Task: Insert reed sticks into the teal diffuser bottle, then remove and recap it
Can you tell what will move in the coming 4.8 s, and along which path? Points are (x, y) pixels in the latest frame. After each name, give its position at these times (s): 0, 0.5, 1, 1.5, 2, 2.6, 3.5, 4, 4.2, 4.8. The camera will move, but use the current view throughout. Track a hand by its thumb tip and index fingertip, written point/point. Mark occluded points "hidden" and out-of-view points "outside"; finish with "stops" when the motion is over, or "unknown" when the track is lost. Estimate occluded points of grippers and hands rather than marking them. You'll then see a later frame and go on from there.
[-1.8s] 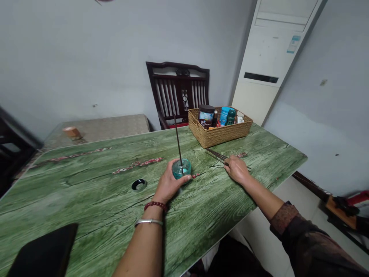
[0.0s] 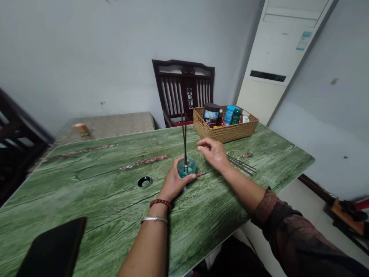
dark reed stick: hidden hidden hidden (218, 144) (207, 120) hidden hidden hidden hidden hidden
right hand: (199, 148)/(197, 146) (228, 160)/(226, 158) (227, 161)/(227, 160) (225, 151)/(224, 150) (200, 128)/(206, 126) (197, 151)/(196, 147) (228, 164)/(228, 164) (229, 163)/(227, 162) (230, 162)/(228, 162) (222, 140)/(221, 136)

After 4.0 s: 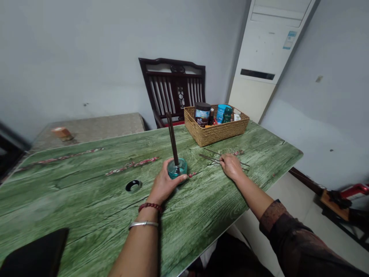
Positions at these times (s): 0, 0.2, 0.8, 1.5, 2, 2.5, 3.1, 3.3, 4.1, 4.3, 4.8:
dark reed stick: hidden hidden (211, 134) (178, 143) hidden hidden hidden hidden hidden hidden hidden
dark reed stick: hidden hidden hidden hidden (218, 162) (218, 160) (196, 125) (185, 128) hidden hidden hidden
dark reed stick: hidden hidden hidden (216, 164) (216, 164) (216, 164) (216, 164) (216, 164) (222, 155) (221, 155) (211, 127)
right hand: (221, 162)/(220, 161) (222, 161)/(221, 161) (211, 140)/(211, 136) (175, 147)/(177, 144) (223, 159)/(221, 160) (223, 159)/(221, 159) (187, 134)/(193, 133) (180, 138)/(184, 137) (229, 156)/(228, 156) (230, 155)/(229, 157) (207, 139)/(210, 138)

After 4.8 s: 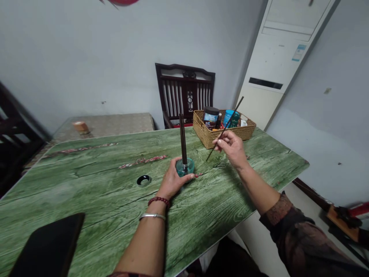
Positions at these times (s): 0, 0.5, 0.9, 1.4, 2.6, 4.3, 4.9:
teal glass diffuser bottle: (185, 168) (185, 168) (185, 168) (182, 171) (177, 146) (175, 154) (179, 177)
dark reed stick: (225, 129) (188, 137) hidden hidden hidden hidden hidden
left hand: (194, 174)/(183, 159) (194, 175)/(184, 158) (193, 175)/(183, 160) (189, 175)/(177, 161) (170, 148)/(160, 141) (181, 151)/(172, 143) (189, 181)/(178, 164)
right hand: (217, 140)/(219, 140) (188, 145)/(190, 145) (191, 156)/(192, 153) (192, 160)/(192, 163) (193, 162)/(192, 159) (196, 154)/(192, 153) (176, 170)/(173, 163)

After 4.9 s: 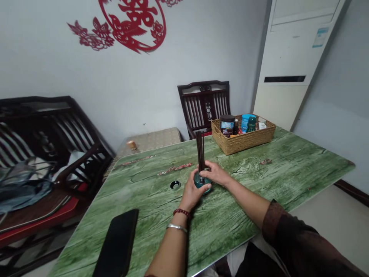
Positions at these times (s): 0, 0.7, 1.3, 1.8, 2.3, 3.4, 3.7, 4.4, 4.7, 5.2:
silver ring cap: (175, 185) (175, 185) (175, 185) (175, 184) (175, 183) (200, 172) stops
bundle of dark reed sticks: (201, 152) (232, 127) (244, 162) (244, 161) (252, 164) stops
left hand: (210, 184)/(200, 169) (210, 184)/(200, 168) (208, 183)/(201, 168) (179, 171)/(178, 166) (182, 181)/(177, 174) (204, 178)/(196, 172) (204, 178)/(198, 171) (204, 178)/(200, 169) (202, 179)/(201, 169) (202, 176)/(200, 170)
right hand: (199, 174)/(196, 168) (220, 136)/(215, 142) (248, 164)/(249, 162) (250, 164)/(251, 161) (222, 174)/(219, 163) (199, 193)/(199, 172) stops

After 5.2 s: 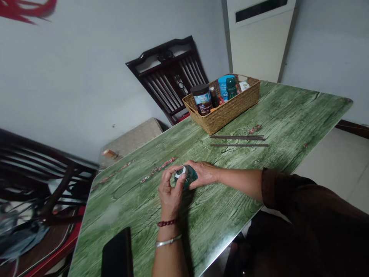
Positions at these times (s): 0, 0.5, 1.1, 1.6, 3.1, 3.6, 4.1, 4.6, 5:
left hand: (184, 175)/(180, 169) (180, 178)/(174, 161) (188, 177)/(176, 162) (189, 173)/(175, 166) (182, 191)/(175, 206) (167, 182)/(157, 175) (184, 176)/(180, 165) (156, 180)/(164, 164) (158, 180)/(163, 163)
right hand: (188, 190)/(183, 169) (189, 191)/(183, 168) (189, 189)/(184, 168) (189, 190)/(184, 169) (201, 171)/(217, 174) (193, 182)/(194, 164) (187, 188)/(183, 167) stops

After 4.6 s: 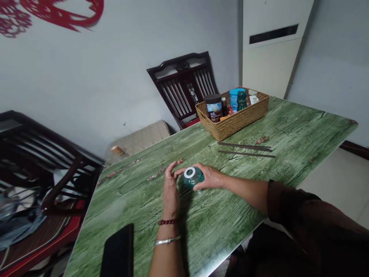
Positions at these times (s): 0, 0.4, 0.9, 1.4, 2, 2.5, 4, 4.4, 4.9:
silver ring cap: (190, 172) (189, 172) (189, 172) (189, 173) (188, 172) (189, 173) (164, 186) stops
left hand: (169, 176)/(176, 163) (171, 176)/(175, 162) (195, 177)/(182, 167) (184, 177)/(181, 162) (180, 179)/(176, 162) (190, 180)/(181, 162) (199, 184)/(191, 166) stops
right hand: (193, 191)/(190, 169) (194, 191)/(191, 169) (194, 192)/(190, 170) (193, 192)/(191, 170) (193, 192)/(190, 169) (193, 192)/(190, 170) (245, 153)/(245, 154) (245, 151)/(245, 150) (242, 151)/(238, 150)

